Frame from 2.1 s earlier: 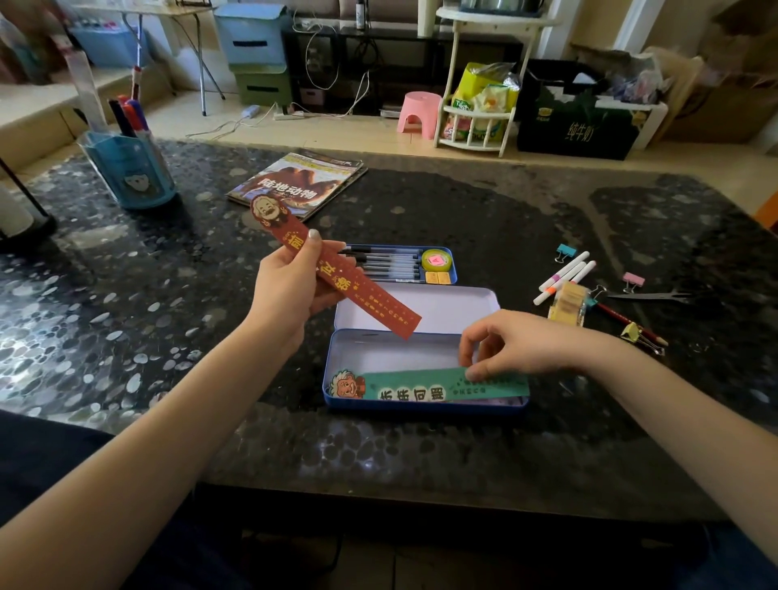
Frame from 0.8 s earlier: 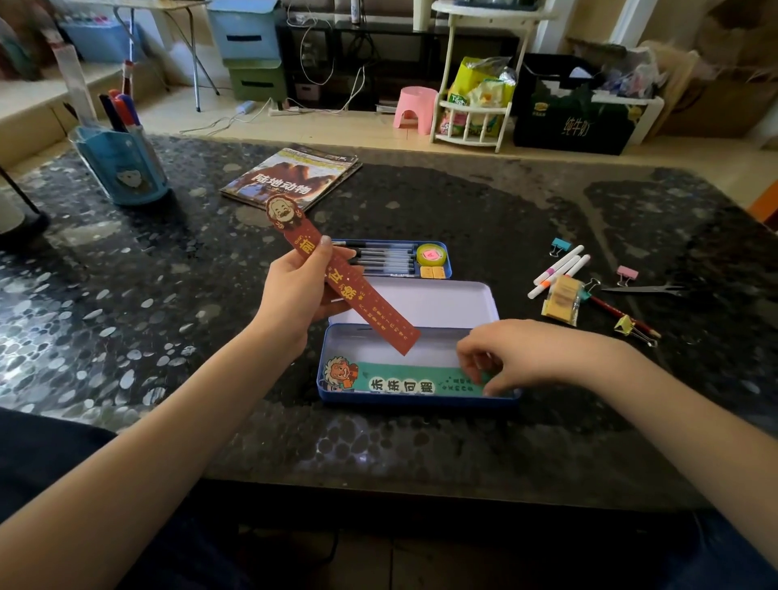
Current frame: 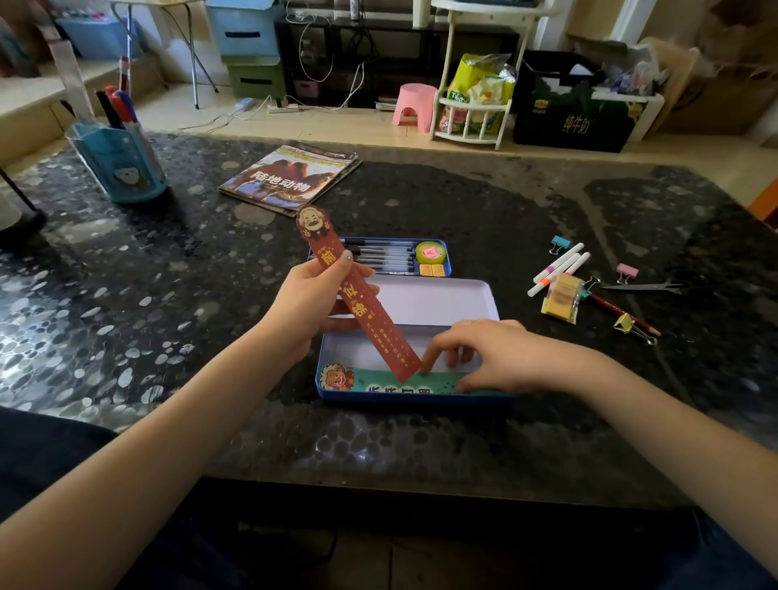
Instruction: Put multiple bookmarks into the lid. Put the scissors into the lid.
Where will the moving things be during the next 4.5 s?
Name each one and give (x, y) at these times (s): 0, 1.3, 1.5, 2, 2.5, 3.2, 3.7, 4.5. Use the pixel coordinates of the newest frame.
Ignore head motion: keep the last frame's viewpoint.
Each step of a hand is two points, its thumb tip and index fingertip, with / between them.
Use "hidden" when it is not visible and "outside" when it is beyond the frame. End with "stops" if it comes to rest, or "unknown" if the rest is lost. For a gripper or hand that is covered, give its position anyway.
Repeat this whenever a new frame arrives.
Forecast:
green bookmark: (416, 384) (399, 390) hidden hidden hidden hidden hidden hidden
red bookmark: (359, 297) (417, 375) (416, 380) (416, 387) (419, 388) (436, 374) (445, 370) (445, 370)
black-handled scissors: (667, 287) (667, 287) (667, 287) (667, 287) (667, 287) (667, 287) (639, 286) (607, 285)
left hand: (350, 250)/(371, 273) (358, 338)/(346, 356) (353, 367)/(347, 364) (345, 374)/(349, 371) (345, 385)/(352, 372) (374, 363)/(374, 358) (379, 297)/(372, 300) (381, 306)/(374, 306)
right hand: (444, 387)/(415, 369) (443, 377)/(445, 365) (441, 380)/(444, 364) (438, 382)/(449, 369) (447, 382)/(463, 373) (487, 372)/(500, 364) (556, 284)/(554, 276) (628, 289)/(603, 267)

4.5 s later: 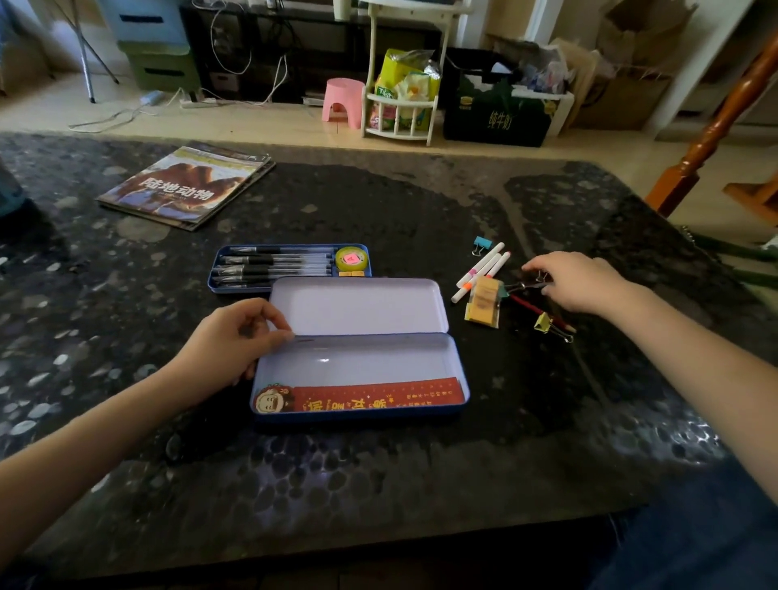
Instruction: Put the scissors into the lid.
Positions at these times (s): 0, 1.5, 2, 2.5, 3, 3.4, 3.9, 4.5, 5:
black-handled scissors: (525, 285) hidden (352, 352) (323, 346) (336, 339) (335, 391) (324, 393) (314, 382) (313, 380)
left hand: (293, 330)/(285, 330) (316, 319)/(313, 309) (375, 358)/(376, 341) (354, 310)/(360, 318) (335, 355)/(345, 315) (311, 390)/(343, 357) (293, 392)/(330, 359) (280, 338)/(301, 336) (276, 351)/(287, 336)
right hand: (545, 286)/(523, 265) (437, 255)/(436, 249) (359, 313)/(348, 304) (333, 286)/(331, 256) (417, 303)/(415, 298) (403, 380)/(399, 380) (395, 396)/(396, 390) (378, 405)/(378, 401) (378, 403)/(375, 400)

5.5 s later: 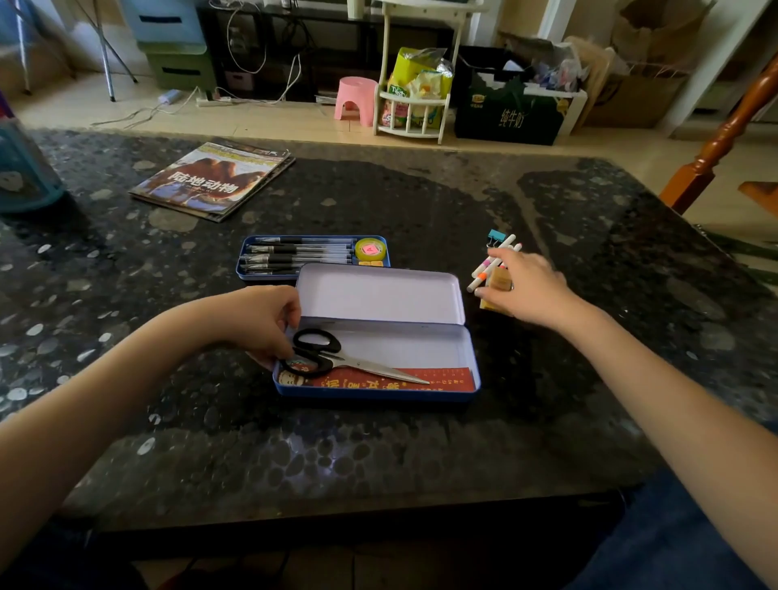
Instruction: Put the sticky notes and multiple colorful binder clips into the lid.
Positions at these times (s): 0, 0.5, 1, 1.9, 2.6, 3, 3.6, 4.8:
yellow sticky notes pack: (496, 287) (486, 272) (442, 336) (447, 366) (445, 368) (448, 375) stops
yellow binder clip: (556, 310) (556, 310) (556, 310) (556, 310) (556, 310) (556, 316) (557, 323) (442, 358)
left hand: (291, 354)/(299, 327) (319, 349)/(306, 321) (319, 385)/(346, 342) (314, 384)/(351, 343) (315, 385)/(351, 346) (315, 386)/(350, 344) (316, 360)/(325, 339) (315, 362)/(318, 345)
right hand: (479, 291)/(489, 253) (498, 249)/(488, 228) (439, 299)/(428, 285) (450, 366)/(422, 336) (425, 384)/(427, 362) (444, 307)/(447, 307) (536, 315)/(536, 295) (440, 362)/(429, 353)

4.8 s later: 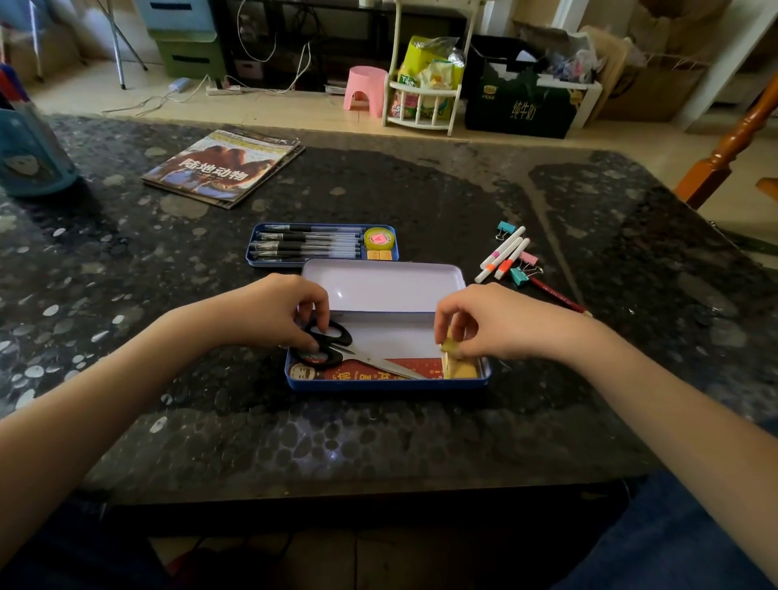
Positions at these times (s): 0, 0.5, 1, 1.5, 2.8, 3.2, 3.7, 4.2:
yellow binder clip: (450, 347) (428, 331) stops
teal binder clip: (519, 276) (519, 276) (519, 276) (516, 272) (433, 373) stops
left hand: (323, 348)/(327, 331) (322, 347)/(329, 328) (321, 349)/(340, 339) (319, 351)/(341, 342) stops
right hand: (448, 351)/(436, 342) (417, 341)/(409, 330) (421, 337)/(409, 329) (509, 273)/(514, 260) (432, 355)/(409, 342) (512, 279)/(492, 248) (510, 270)/(514, 249) (478, 249)/(469, 226)

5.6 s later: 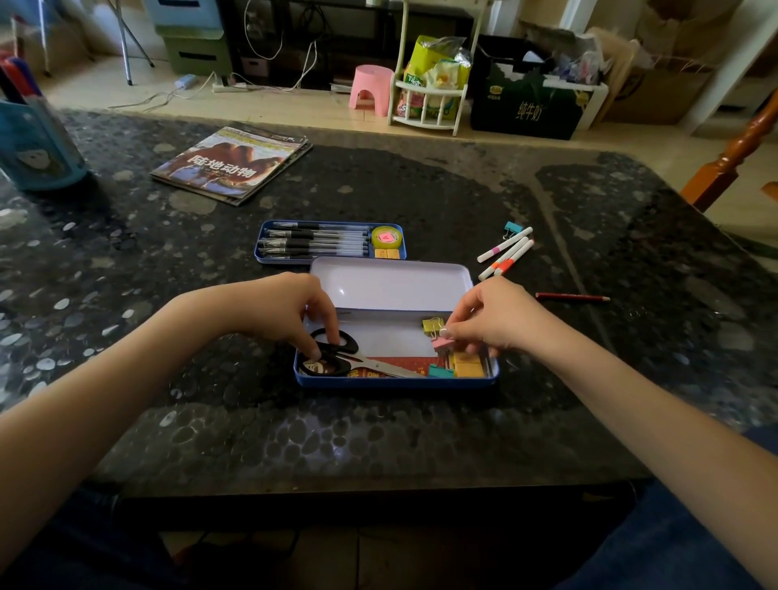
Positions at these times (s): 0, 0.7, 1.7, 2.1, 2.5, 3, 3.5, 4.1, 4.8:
blue binder clip: (513, 228) (513, 228) (502, 229) (498, 231) (498, 224) (466, 294) (439, 352) stops
right hand: (437, 330)/(443, 330) (430, 330)/(441, 329) (505, 227)/(505, 221) (504, 229)/(503, 226) (500, 224)/(494, 211) (460, 291)/(452, 274) (436, 357)/(446, 351) (445, 363)/(435, 357) (442, 363)/(436, 361)

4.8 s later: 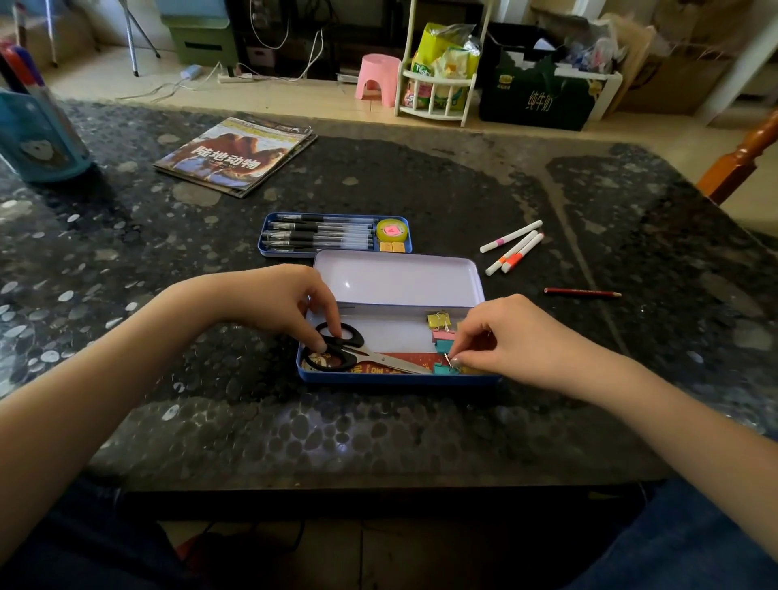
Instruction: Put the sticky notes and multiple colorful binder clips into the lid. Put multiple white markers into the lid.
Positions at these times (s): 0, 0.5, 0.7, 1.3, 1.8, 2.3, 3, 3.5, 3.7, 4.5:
white marker with red cap: (521, 253) (514, 260) (512, 262) (404, 259) (369, 314) stops
white marker with orange band: (511, 253) (511, 253) (511, 253) (511, 253) (511, 253) (511, 253) (523, 268) (497, 257) (452, 234) (360, 334)
left hand: (331, 345)/(348, 336) (333, 329)/(337, 325) (325, 327)/(321, 326) (344, 298)/(353, 281) (330, 320)/(334, 318) (329, 321)/(336, 323) (328, 317)/(334, 319) (329, 319)/(334, 319) (337, 316)/(341, 316) (329, 317)/(335, 317)
right hand: (446, 359)/(441, 356) (524, 260)/(503, 247) (522, 266)/(510, 258) (434, 267)/(447, 251) (396, 313)/(400, 308) (407, 316)/(392, 307) (504, 272)/(497, 270) (505, 254)/(488, 243) (489, 215)/(488, 205) (397, 327)/(397, 332)

